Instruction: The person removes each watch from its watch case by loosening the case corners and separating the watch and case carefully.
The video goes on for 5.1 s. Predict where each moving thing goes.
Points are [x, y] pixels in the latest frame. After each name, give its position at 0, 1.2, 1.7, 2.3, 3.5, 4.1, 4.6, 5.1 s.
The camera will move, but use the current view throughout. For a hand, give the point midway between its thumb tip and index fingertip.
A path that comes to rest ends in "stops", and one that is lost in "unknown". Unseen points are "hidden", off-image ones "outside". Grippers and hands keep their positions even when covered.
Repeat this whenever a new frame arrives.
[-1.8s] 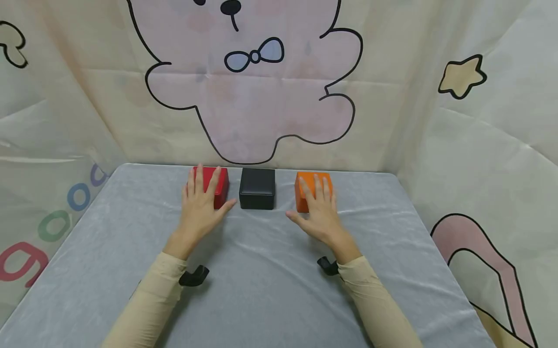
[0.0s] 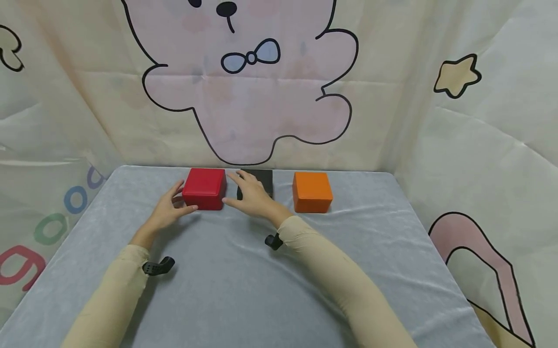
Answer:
right hand: [227, 186] [214, 189] [213, 189] [213, 189] [213, 185] [213, 180] [214, 172] [216, 165]

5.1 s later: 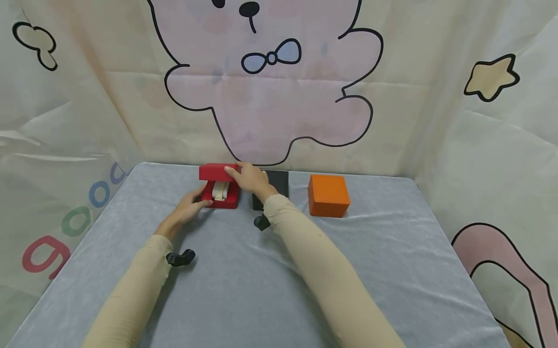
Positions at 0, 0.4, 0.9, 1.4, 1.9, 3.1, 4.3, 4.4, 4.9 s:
left hand: [212, 192] [212, 191] [211, 192] [212, 192] [212, 192] [212, 192] [208, 187] [208, 186] [211, 178]
right hand: [233, 165] [232, 165] [240, 158] [239, 159] [240, 161] [237, 169] [227, 189] [228, 191] [232, 195]

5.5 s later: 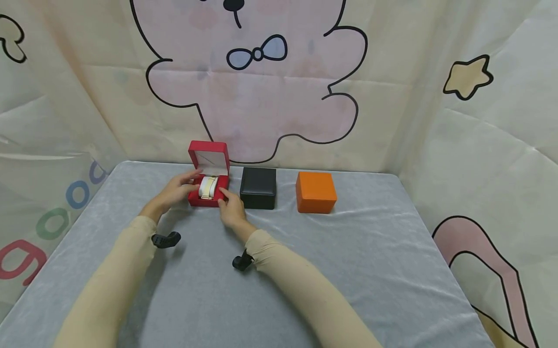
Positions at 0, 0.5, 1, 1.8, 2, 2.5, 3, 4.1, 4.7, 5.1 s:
white watch cushion: [208, 187] [208, 187] [208, 187] [207, 187] [208, 188] [207, 187] [207, 186] [203, 180] [200, 178] [198, 179]

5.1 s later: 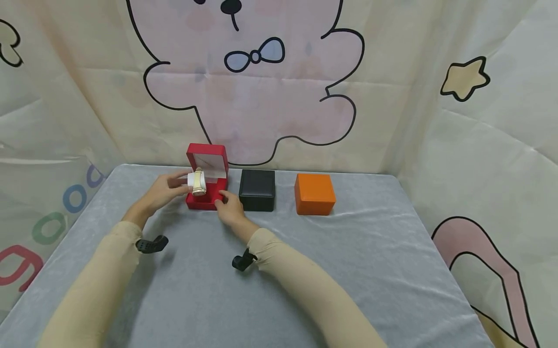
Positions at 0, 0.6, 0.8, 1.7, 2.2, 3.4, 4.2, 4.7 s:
cream wristwatch: [199, 184] [201, 186] [203, 190] [215, 201] [230, 207] [251, 216] [254, 214] [256, 214]
white watch cushion: [196, 182] [198, 186] [201, 188] [214, 200] [229, 205] [249, 214] stops
left hand: [195, 179] [196, 183] [198, 185] [212, 199] [227, 205] [246, 213] [248, 212] [252, 212]
right hand: [220, 195] [219, 197] [218, 200] [230, 203] [240, 206] [248, 214] stops

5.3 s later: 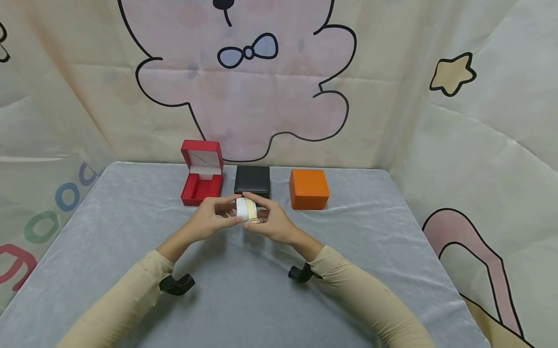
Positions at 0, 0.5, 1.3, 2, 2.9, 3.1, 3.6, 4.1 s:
cream wristwatch: [251, 211] [251, 212] [258, 207] [257, 208] [249, 215] [245, 216] [239, 221] [235, 225]
white watch cushion: [245, 209] [243, 210] [239, 211] [229, 207] [214, 201] [208, 199] [199, 194] [195, 189]
left hand: [245, 208] [243, 209] [238, 209] [227, 206] [212, 201] [206, 199] [196, 193] [192, 187]
right hand: [246, 210] [246, 214] [253, 205] [256, 210] [251, 213] [247, 216] [241, 219] [237, 222]

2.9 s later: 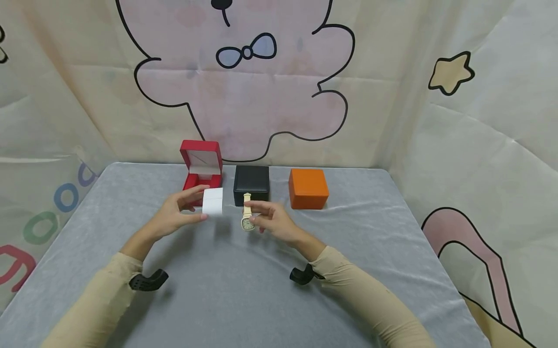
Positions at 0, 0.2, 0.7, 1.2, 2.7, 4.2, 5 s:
cream wristwatch: [248, 215] [244, 216] [238, 221] [234, 225] [226, 230] [218, 229] [214, 229]
white watch cushion: [213, 201] [207, 199] [198, 194] [194, 189] [198, 182] [200, 185] [200, 186]
left hand: [211, 201] [205, 199] [195, 193] [191, 187] [196, 179] [200, 184] [200, 186]
right hand: [250, 213] [246, 216] [241, 219] [236, 222] [228, 228] [219, 228] [216, 229]

